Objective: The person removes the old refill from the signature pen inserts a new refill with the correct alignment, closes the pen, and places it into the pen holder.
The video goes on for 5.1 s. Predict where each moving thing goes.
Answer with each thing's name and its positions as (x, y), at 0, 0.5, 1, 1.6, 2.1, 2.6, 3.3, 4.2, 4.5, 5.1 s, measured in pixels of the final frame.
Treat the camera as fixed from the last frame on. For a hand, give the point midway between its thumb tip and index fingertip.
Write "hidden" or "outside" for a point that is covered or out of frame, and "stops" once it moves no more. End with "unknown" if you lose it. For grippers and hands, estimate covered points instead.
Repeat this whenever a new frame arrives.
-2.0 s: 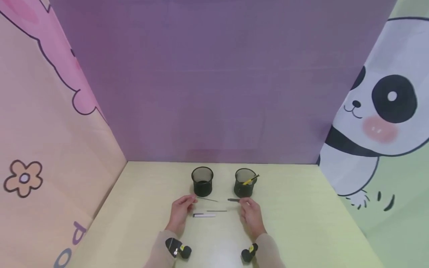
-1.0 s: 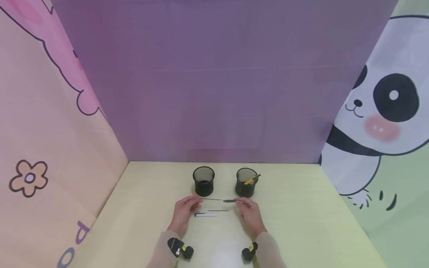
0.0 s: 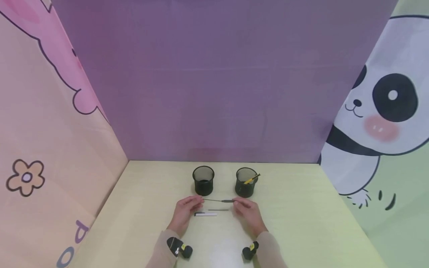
left hand: (202, 198) (205, 200) (207, 203) (209, 205) (210, 206) (210, 206) (209, 204) (208, 204) (206, 214) (204, 214)

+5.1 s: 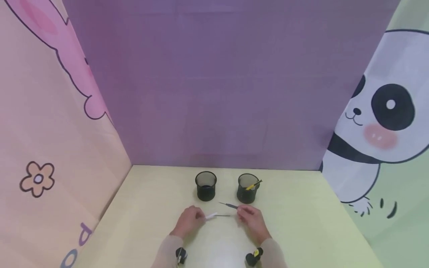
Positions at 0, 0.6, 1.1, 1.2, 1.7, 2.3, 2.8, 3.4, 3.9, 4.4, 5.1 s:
white pen barrel with black clicker: (208, 217) (205, 208) (205, 209) (205, 209) (209, 211) (211, 211) (211, 210) (212, 212) (212, 213) (210, 210) (209, 211)
left hand: (206, 218) (203, 209) (204, 209) (205, 209) (208, 210) stops

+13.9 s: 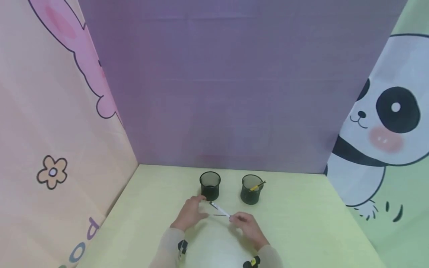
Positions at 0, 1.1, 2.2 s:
dark gray pen grip section: (233, 218) (237, 211) (259, 183)
white pen barrel with black clicker: (220, 209) (229, 200) (275, 179)
left hand: (209, 207) (204, 217) (204, 217)
right hand: (231, 218) (236, 211) (263, 182)

